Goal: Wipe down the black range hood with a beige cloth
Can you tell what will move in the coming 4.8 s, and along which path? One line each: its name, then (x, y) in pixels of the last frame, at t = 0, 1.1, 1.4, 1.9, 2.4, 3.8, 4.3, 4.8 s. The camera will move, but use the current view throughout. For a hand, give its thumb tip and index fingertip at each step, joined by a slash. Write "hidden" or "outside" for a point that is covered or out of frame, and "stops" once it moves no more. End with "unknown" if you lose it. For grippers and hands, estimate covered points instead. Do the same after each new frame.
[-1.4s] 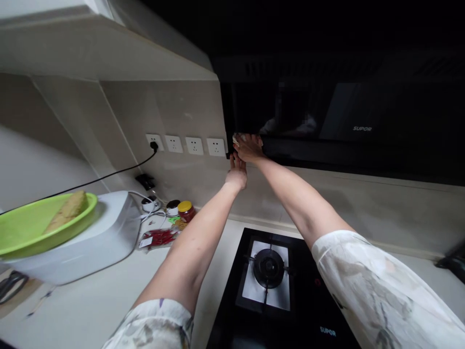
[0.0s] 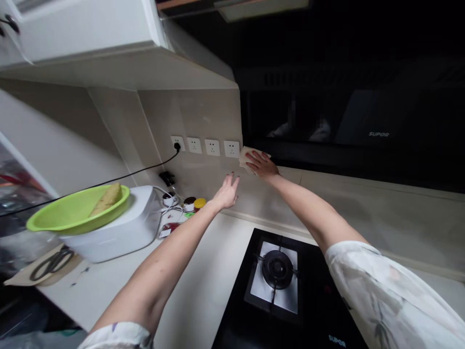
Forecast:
light beige cloth: (247, 158) (322, 167) (364, 169) outside (410, 170) hidden (378, 138) outside
left hand: (236, 196)/(238, 177) (280, 187)/(280, 168) (296, 178)/(289, 156) (296, 178)/(287, 155) (295, 179)/(288, 155) (301, 183)/(290, 156) (293, 183)/(287, 156) (294, 183)/(287, 157)
right hand: (256, 169)/(245, 165) (336, 178)/(317, 170) (377, 185)/(358, 172) outside (396, 184)/(400, 170) unknown

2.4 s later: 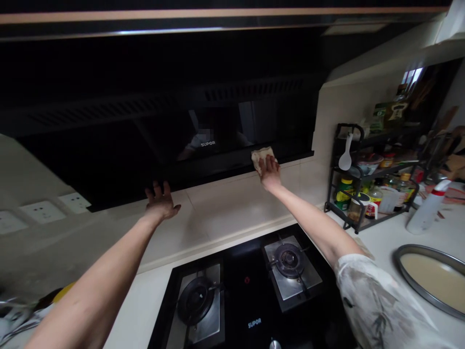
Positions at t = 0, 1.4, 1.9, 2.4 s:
light beige cloth: (262, 158) hidden (224, 144) (316, 112)

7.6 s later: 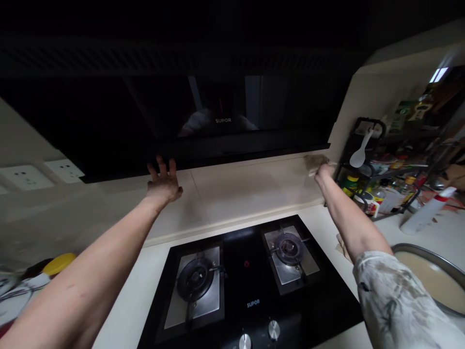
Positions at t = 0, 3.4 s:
right hand: (324, 151)/(319, 154) (309, 153)/(311, 157)

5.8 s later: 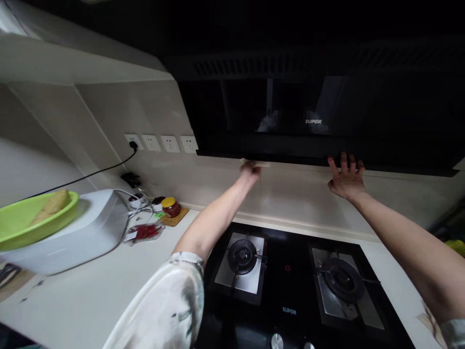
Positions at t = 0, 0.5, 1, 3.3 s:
light beige cloth: (254, 163) (230, 161) hidden (213, 141)
left hand: (248, 156)/(250, 150) (244, 147)/(247, 144) unknown

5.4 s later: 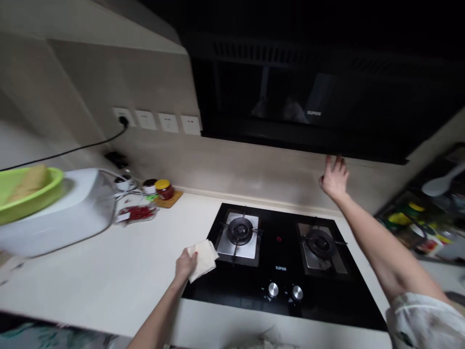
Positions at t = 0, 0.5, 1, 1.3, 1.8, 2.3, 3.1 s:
light beige cloth: (203, 259) (215, 254) (229, 260) stops
tan beige cloth: hidden (392, 274) (390, 263) (388, 261) (368, 270) (350, 256) (386, 296)
right hand: (321, 178)/(327, 159) (378, 293)/(393, 292) (379, 260)/(376, 265) (399, 256)/(390, 252) (380, 263)/(372, 254) (365, 255)/(351, 245) (388, 309)/(391, 304)

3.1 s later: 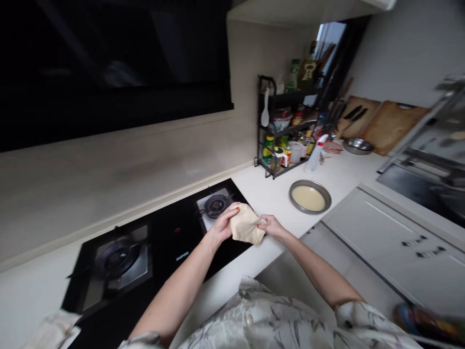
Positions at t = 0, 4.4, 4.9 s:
tan beige cloth: (246, 224) (427, 169) (425, 168)
left hand: (241, 209)/(240, 205) (417, 167)/(409, 169) (413, 171)/(408, 169)
right hand: (257, 228)/(261, 221) (453, 191)/(456, 182) (450, 192)/(455, 184)

